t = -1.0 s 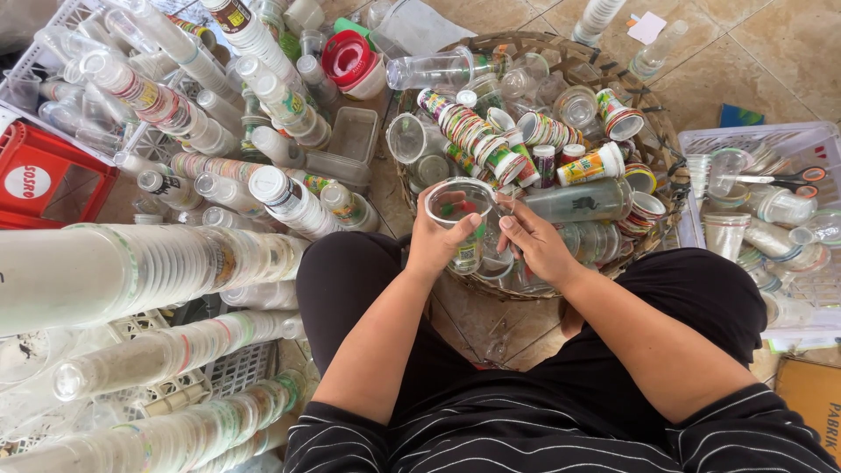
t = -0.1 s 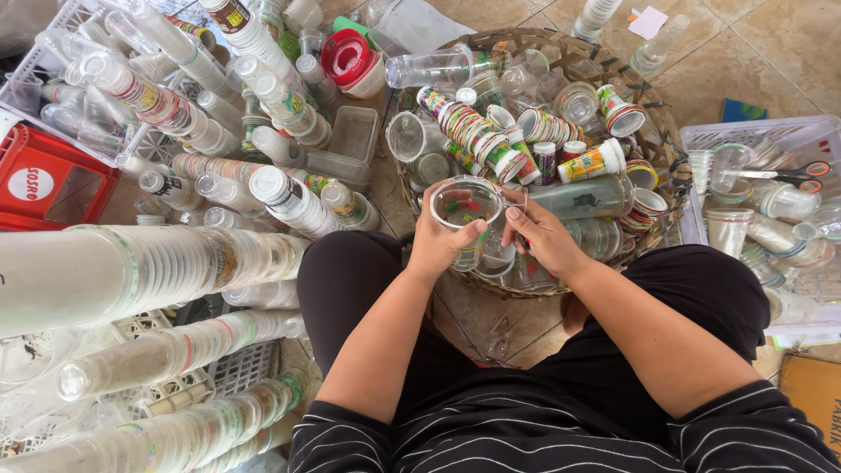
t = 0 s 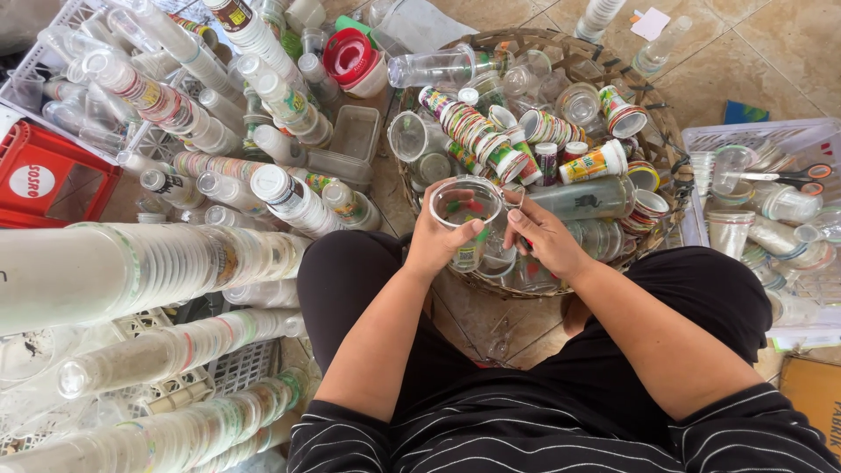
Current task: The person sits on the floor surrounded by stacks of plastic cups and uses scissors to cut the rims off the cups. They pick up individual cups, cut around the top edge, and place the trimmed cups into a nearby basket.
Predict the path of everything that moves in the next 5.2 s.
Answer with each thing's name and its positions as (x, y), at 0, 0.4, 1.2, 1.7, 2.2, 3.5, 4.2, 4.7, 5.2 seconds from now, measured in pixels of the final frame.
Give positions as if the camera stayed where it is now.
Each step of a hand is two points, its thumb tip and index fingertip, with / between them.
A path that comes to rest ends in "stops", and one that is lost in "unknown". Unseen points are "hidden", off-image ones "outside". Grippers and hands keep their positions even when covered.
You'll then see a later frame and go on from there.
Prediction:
left hand: (481, 224)/(452, 180) (483, 234)/(460, 181) (474, 218)/(455, 181) (479, 221)/(442, 178) (477, 218)/(447, 179) (477, 231)/(462, 179) (469, 237)/(469, 184) (474, 217)/(443, 166) (488, 219)/(440, 175)

